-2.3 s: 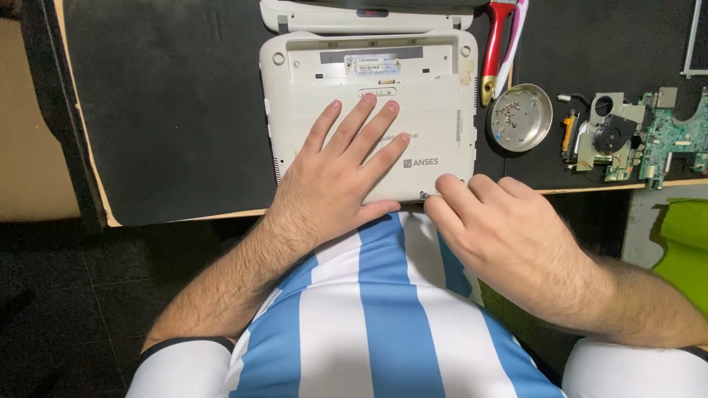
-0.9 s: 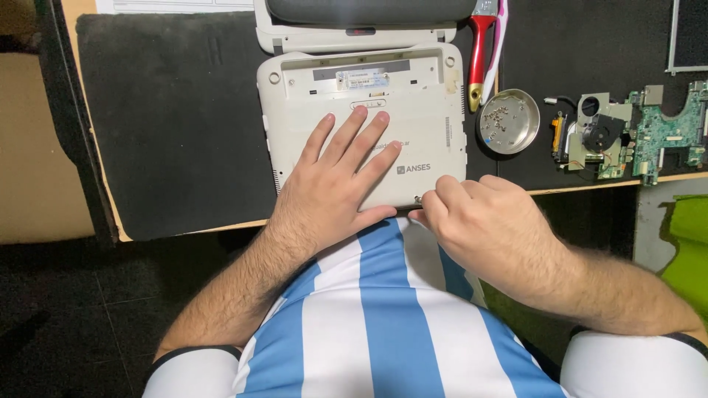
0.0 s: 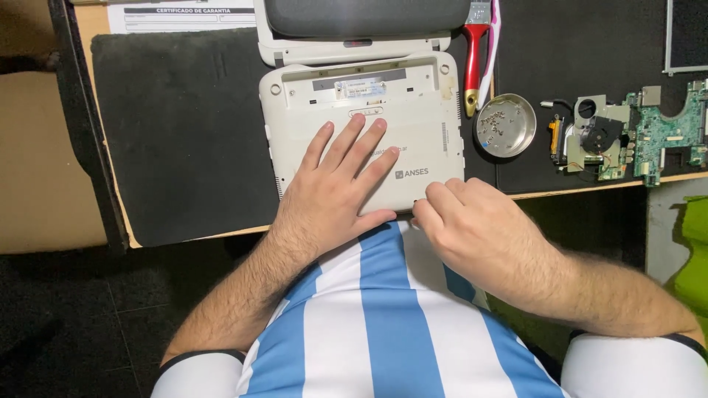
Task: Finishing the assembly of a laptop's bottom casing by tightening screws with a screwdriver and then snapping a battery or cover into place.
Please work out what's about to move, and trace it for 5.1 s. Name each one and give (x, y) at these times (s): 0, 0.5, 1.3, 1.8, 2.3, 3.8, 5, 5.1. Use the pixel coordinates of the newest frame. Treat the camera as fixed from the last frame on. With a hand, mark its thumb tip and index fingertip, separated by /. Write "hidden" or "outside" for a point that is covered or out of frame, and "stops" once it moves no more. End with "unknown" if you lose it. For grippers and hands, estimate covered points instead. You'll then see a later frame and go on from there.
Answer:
red and orange screwdriver: hidden hidden (418, 204) (417, 204) (417, 203) (528, 184) (488, 101) (463, 87)
left hand: (396, 216)/(394, 149) (394, 215)/(393, 150) (395, 215)/(394, 148) (395, 216)/(394, 149) (395, 216)/(394, 149) (377, 206)/(384, 162) (351, 188)/(338, 126) (351, 190)/(338, 129)
right hand: (447, 203)/(447, 229) (456, 214)/(439, 218) (454, 216)/(444, 225) (429, 210)/(447, 225) (452, 207)/(449, 230) (526, 176)/(513, 183) (474, 100)/(511, 82) (450, 90)/(485, 62)

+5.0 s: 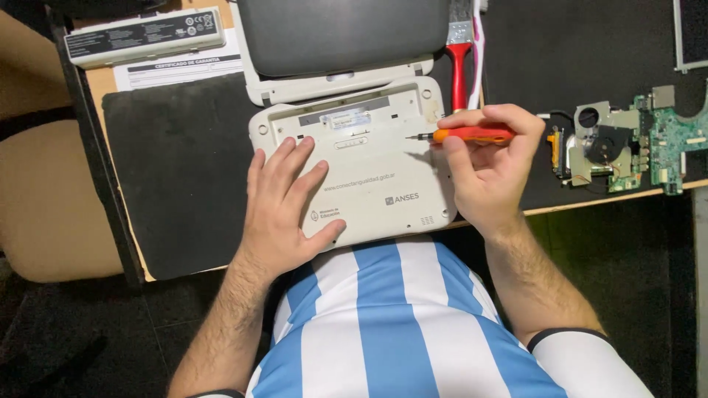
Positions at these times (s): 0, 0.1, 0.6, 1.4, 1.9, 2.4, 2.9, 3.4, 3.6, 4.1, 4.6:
red and orange screwdriver: (467, 135) (440, 123) (499, 111) (503, 114) (615, 132) (555, 152) (535, 148) (541, 145) (560, 139) (457, 156) (377, 175)
tiny screw: hidden hidden hidden hidden hidden hidden hidden hidden (498, 144) (396, 197) (334, 218)
left hand: (344, 221)/(326, 164) (343, 223)/(325, 167) (291, 180)/(234, 132) (292, 155)/(284, 135) (301, 166)/(303, 136) (320, 180)/(310, 138) (320, 171)/(308, 138) (321, 170)/(309, 137) (321, 167)/(310, 137) (350, 257)/(329, 184) (345, 254)/(319, 197)
right hand: (453, 134)/(487, 116) (429, 126)/(459, 99) (472, 101)/(536, 68) (458, 111)/(516, 77) (560, 132)/(637, 114) (537, 150)/(594, 140) (513, 149)/(560, 140) (524, 144)/(573, 136) (545, 137)/(602, 127) (447, 161)/(493, 120) (365, 184)/(396, 140)

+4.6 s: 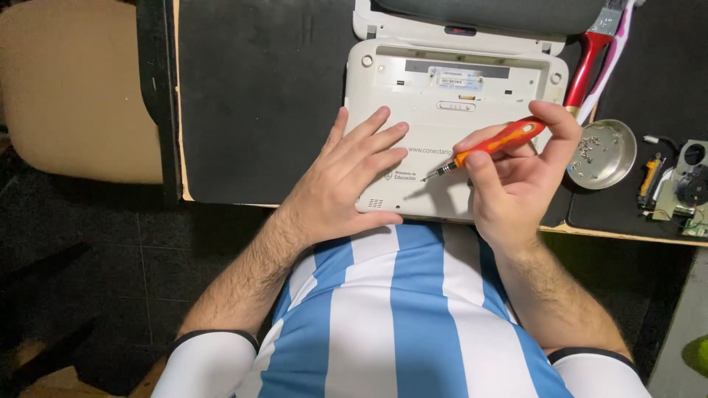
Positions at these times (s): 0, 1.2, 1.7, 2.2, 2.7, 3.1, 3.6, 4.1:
red and orange screwdriver: (490, 146) (472, 161) (465, 165) (457, 206) (430, 226) (429, 221) (427, 220) (421, 220)
tiny screw: (421, 180) (410, 178) (407, 178) (400, 208) (386, 210) (387, 209) (387, 208) hidden
left hand: (407, 221)/(405, 154) (410, 179)/(406, 181) (411, 179)/(410, 175) (346, 160)/(360, 146) (358, 154)/(358, 141) (358, 156)/(356, 145) (366, 161)/(356, 147) (367, 162)/(356, 148)
right hand: (471, 152)/(529, 112) (453, 166)/(511, 140) (446, 178)/(514, 144) (441, 211)/(500, 207) (428, 226)/(457, 247) (424, 221)/(453, 238) (421, 219)/(449, 235) (417, 218)/(439, 235)

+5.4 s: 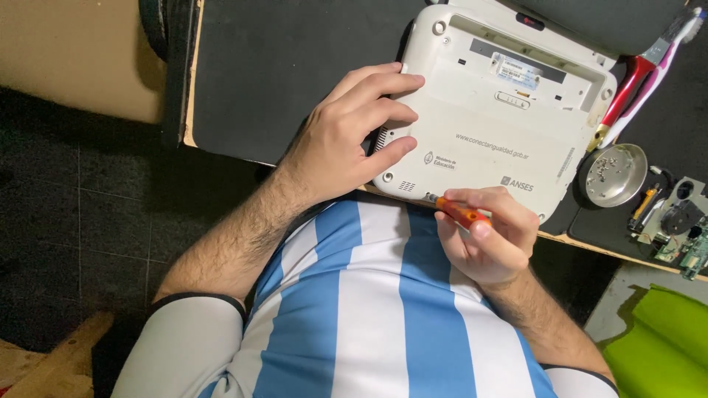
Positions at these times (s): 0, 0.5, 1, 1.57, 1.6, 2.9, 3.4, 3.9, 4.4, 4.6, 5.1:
red and orange screwdriver: (458, 210) (456, 210) (443, 204) (429, 199) (430, 199) (435, 204) (430, 201) stops
right hand: (448, 211)/(477, 229) (459, 217)/(477, 225) (467, 219)/(450, 211) (453, 213)/(461, 225) (468, 212)/(461, 226) (423, 218)/(473, 234) (450, 206)/(462, 229) (463, 206)/(455, 222) (457, 204)/(452, 213) (424, 214)/(462, 229) (466, 204)/(461, 223)

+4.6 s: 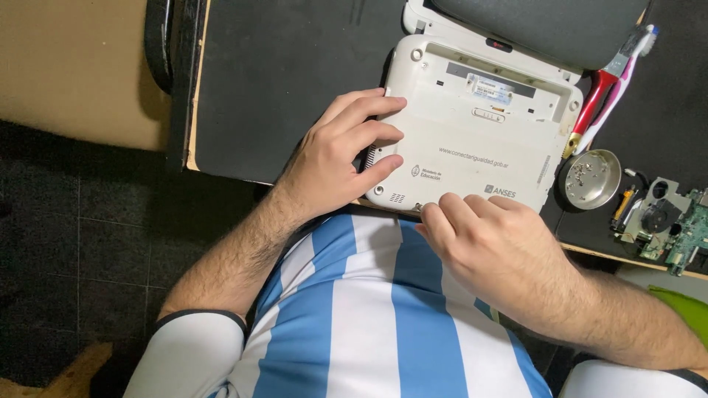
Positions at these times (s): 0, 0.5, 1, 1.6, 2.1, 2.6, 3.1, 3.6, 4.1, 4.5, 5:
red and orange screwdriver: (420, 208) (421, 208) (419, 206) (445, 212) (469, 218) (650, 117) (644, 104) stops
white laptop base: (472, 135) (472, 135) (472, 135) (472, 135) (472, 135) (472, 135) (472, 135) (472, 136) (462, 141) (463, 151) (462, 150)
left hand: (400, 157)/(396, 140) (399, 156)/(395, 140) (399, 156)/(395, 140) (400, 156)/(397, 140) (405, 149)/(404, 133) (444, 142)/(444, 105) (426, 85)/(424, 20) (420, 67)/(396, 47) (403, 48)/(385, 56) (382, 50)/(389, 53) outside
right hand: (417, 223)/(454, 236) (455, 212)/(452, 230) (459, 213)/(451, 234) (469, 217)/(450, 234) (471, 224)/(494, 228) (655, 123)/(667, 100) (628, 109)/(671, 80) (548, 215)/(560, 185) (533, 218)/(541, 197) (519, 190)/(535, 166) (479, 151)/(484, 150)

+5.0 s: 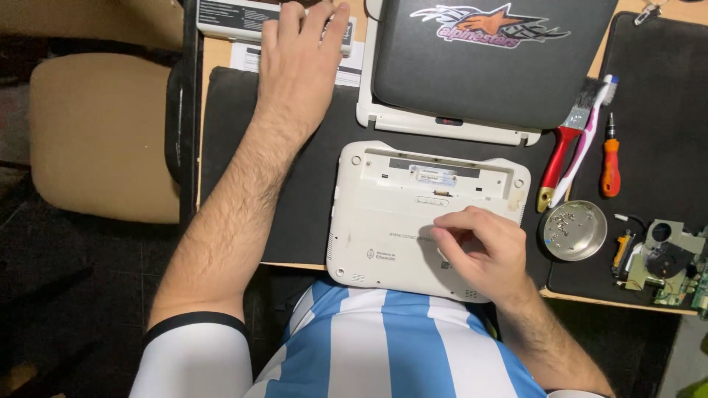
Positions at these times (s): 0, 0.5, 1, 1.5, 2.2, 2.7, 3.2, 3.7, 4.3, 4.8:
white laptop battery: (277, 24) (274, 53) (394, 196) (420, 196) (431, 197) (436, 189) (440, 182) (443, 178) stops
left hand: (316, 45)/(340, 6) (328, 70)/(332, 25) (470, 234)/(484, 220) (389, 195)/(335, 139) (358, 214)/(344, 167) (369, 198)/(357, 169) (371, 190)/(362, 176) (363, 184)/(363, 176) (357, 192)/(360, 171) (357, 195)/(358, 170)
right hand: (435, 228)/(439, 228) (460, 223)/(464, 218) (455, 261)/(466, 219) (484, 229)/(496, 206) (503, 206)/(496, 204) (498, 216)/(513, 198) (498, 208)/(515, 197) (500, 202)/(515, 195) (506, 200)/(516, 195) (507, 197)/(512, 194)

